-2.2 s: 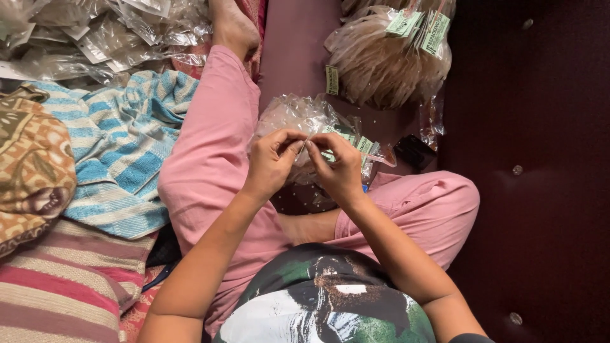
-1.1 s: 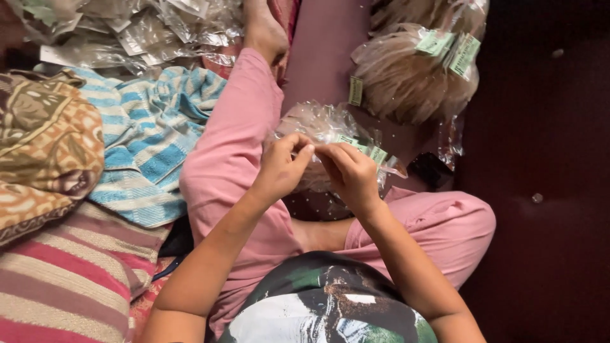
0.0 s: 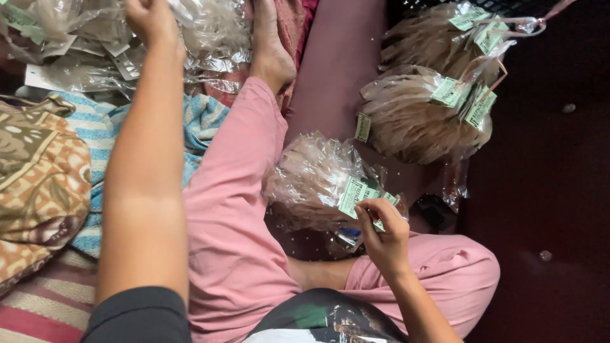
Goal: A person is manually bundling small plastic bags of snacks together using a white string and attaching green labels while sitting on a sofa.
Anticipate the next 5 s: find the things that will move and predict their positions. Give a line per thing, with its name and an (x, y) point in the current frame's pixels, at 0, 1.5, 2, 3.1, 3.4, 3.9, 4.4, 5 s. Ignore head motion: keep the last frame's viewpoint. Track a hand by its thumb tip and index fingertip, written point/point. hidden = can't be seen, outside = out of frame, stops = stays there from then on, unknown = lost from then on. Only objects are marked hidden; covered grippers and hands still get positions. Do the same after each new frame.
bundle of snack bags with green labels: (322, 183) (338, 192) (336, 192) (336, 195) (334, 190) (326, 188) (309, 182) (309, 172)
handful of clear snack bags: (191, 14) (336, 194) (340, 204) (355, 202) hidden hidden hidden hidden
left hand: outside (341, 212)/(348, 191) (341, 215)/(353, 198) (348, 201)/(344, 203) (339, 201)/(333, 201) (325, 203)/(326, 204) (179, 46)/(191, 38) (189, 38)/(186, 32)
right hand: (359, 208)/(359, 210) (352, 203)/(355, 204) (350, 204)/(353, 206) (353, 203)/(360, 193) (339, 211)/(354, 182) (332, 214)/(327, 213) (325, 210)/(325, 213) (316, 217)/(318, 221)

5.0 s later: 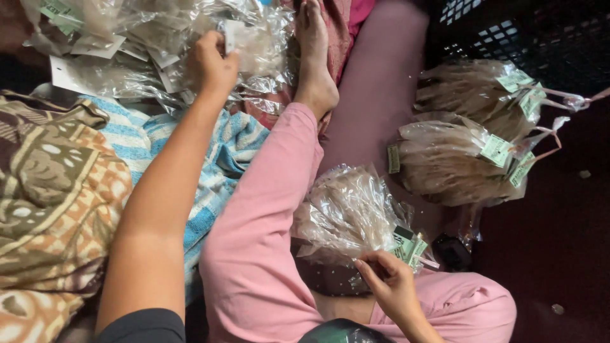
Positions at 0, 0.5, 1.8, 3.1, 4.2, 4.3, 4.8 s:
bundle of snack bags with green labels: (351, 214) (357, 224) (395, 246) (378, 235) outside outside outside
handful of clear snack bags: (246, 43) (358, 124) (383, 249) hidden hidden hidden hidden
left hand: (231, 53)/(230, 47) (360, 125)/(370, 122) (382, 245)/(395, 245) (362, 234)/(366, 238) outside (601, 315)/(608, 333) outside
right hand: (358, 264)/(358, 267) (383, 241)/(388, 239) (386, 246)/(394, 240) (409, 264)/(422, 241) (607, 324)/outside outside outside

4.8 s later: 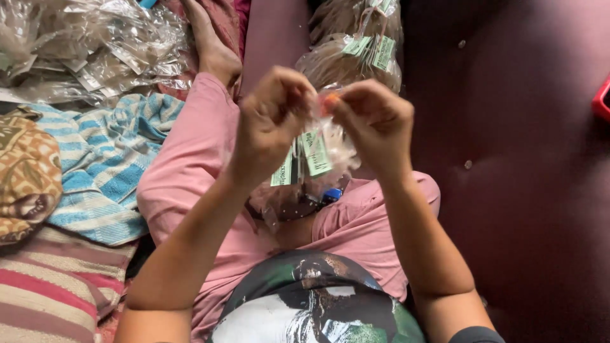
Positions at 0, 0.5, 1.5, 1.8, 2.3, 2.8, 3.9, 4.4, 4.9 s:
bundle of snack bags with green labels: (305, 164) (290, 183) (295, 186) (292, 184) (287, 180) (292, 183) (283, 181) stops
left hand: (311, 106)/(311, 102) (313, 141)/(311, 136) (291, 142)/(299, 153) (295, 134)/(301, 145) (249, 136)/(261, 148) (308, 146)/(302, 144) (276, 124)/(273, 122) (287, 131)/(287, 125) (284, 128)/(288, 125)
right hand: (326, 106)/(331, 100) (300, 142)/(301, 121) (311, 134)/(310, 103) (293, 155)/(299, 145) (317, 142)/(324, 146) (292, 124)/(308, 125) (276, 139)/(298, 112) (296, 132)/(290, 129) (283, 141)/(282, 133)

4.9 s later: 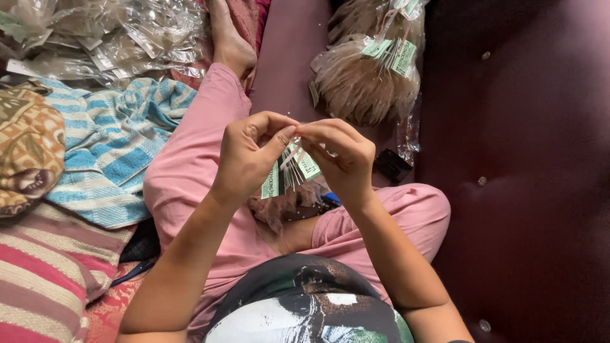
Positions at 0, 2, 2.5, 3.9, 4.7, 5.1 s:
bundle of snack bags with green labels: (291, 183) hidden (310, 24) stops
white plastic string: hidden (413, 126) (433, 69) (255, 153) (350, 139) (322, 146)
right hand: (295, 139)/(294, 131) (398, 135)/(397, 133) (398, 116)/(400, 107) (286, 194)/(291, 202) (431, 120)/(422, 121) (410, 149)/(406, 146)

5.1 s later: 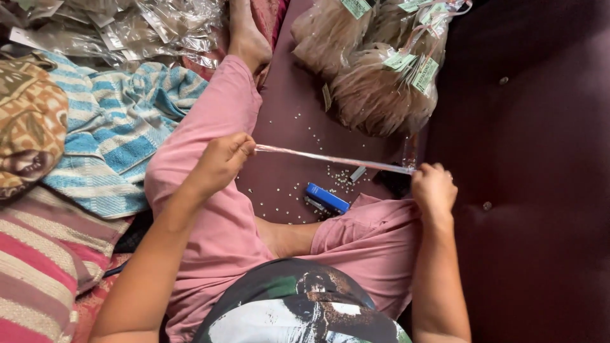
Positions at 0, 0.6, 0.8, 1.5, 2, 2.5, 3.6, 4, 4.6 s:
white plastic string: (334, 159) (364, 188) (368, 189) (368, 185) (368, 184) (364, 183) (371, 191) (379, 178) (371, 182)
pile of loose snack bags: (114, 27) (114, 27) (114, 27) (114, 27) (127, 13) (131, 35) stops
small bunch of clear snack bags: hidden hidden hidden hidden hidden hidden outside (259, 104) (299, 140)
left hand: (254, 144)/(256, 156) (291, 165)/(293, 163) (292, 167)/(293, 164) (227, 64)/(194, 43) (151, 24)/(102, 12) (146, 103)/(119, 53) outside (265, 106)/(270, 96) (301, 153)/(305, 139)
right hand: (420, 170)/(416, 166) (287, 174)/(284, 156) (294, 171)/(290, 164) (308, 156)/(308, 156) (324, 187)/(324, 191) (309, 186)/(309, 189) (319, 199)/(320, 200) (323, 142)/(323, 141) (309, 143)/(308, 143)

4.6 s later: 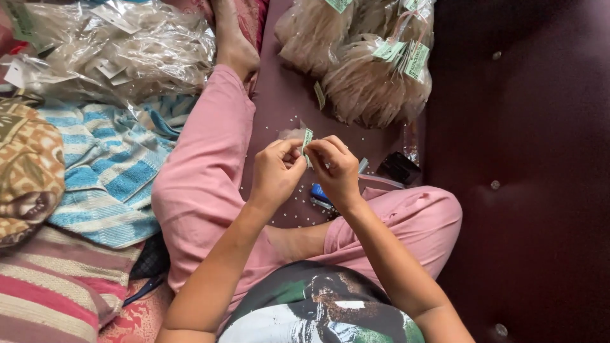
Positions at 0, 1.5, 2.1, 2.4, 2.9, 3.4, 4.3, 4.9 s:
white plastic string: (376, 179) (313, 146) (376, 178) (371, 179) hidden hidden hidden (376, 187)
small bunch of clear snack bags: (297, 145) (317, 162) (300, 168) (297, 161) (305, 158) (301, 165) (301, 169) (302, 179)
handful of clear snack bags: hidden hidden hidden hidden (125, 18) (267, 112) (299, 151) hidden
left hand: (301, 157)/(304, 142) (290, 143)/(293, 149) (294, 146)/(298, 153) (267, 111)/(272, 117) (113, 24)/(117, 23) (278, 124)/(280, 116) (300, 144)/(302, 145) (283, 142)/(287, 146)
right hand: (308, 147)/(307, 147) (324, 157)/(324, 133) (304, 153)/(298, 150) (309, 142)/(306, 142) (330, 135)/(330, 139) (308, 133)/(309, 132) (304, 151)/(311, 134) (290, 155)/(289, 136)

